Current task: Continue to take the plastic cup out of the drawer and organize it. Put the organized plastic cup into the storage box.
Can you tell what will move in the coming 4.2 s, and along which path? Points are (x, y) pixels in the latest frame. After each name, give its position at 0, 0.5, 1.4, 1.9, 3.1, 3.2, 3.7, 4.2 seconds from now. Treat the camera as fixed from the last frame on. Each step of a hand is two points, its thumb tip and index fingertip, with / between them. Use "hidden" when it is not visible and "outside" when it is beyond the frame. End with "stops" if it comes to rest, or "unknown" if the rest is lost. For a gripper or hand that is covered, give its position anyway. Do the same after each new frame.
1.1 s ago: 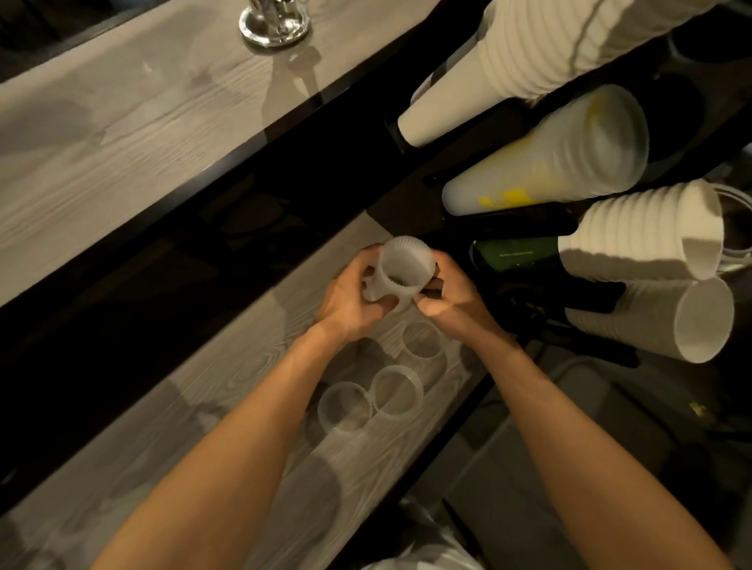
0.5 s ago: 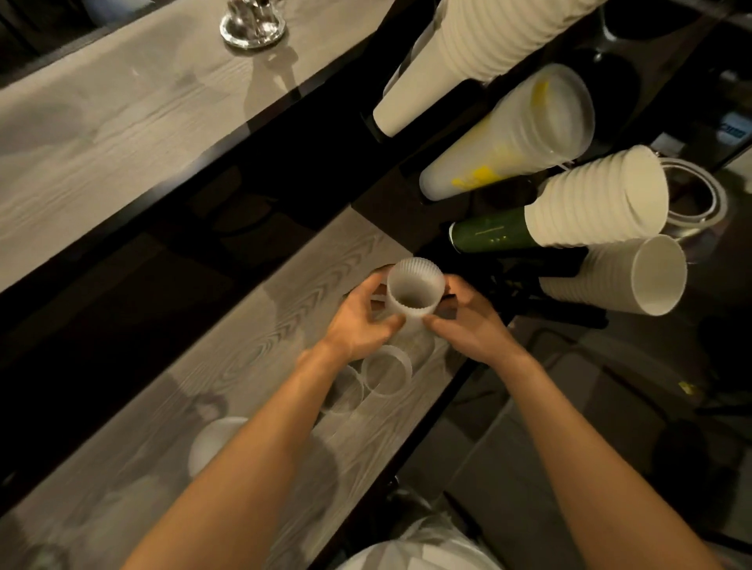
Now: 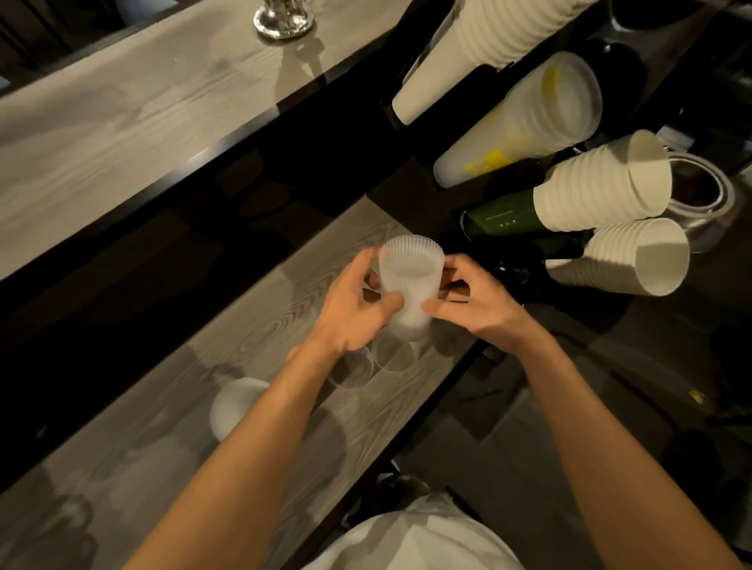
stack of ribbed translucent plastic cups: (410, 282) (396, 327) (346, 343) (209, 335) (37, 404) outside hidden hidden
left hand: (398, 298)/(394, 255) (383, 353)/(380, 304) (333, 369)/(330, 319) (206, 379)/(170, 300) (73, 463)/(2, 397) outside unknown
right hand: (421, 305)/(428, 266) (407, 353)/(411, 315) (358, 371)/(362, 326) (226, 360)/(233, 298) (91, 442)/(69, 372) outside unknown

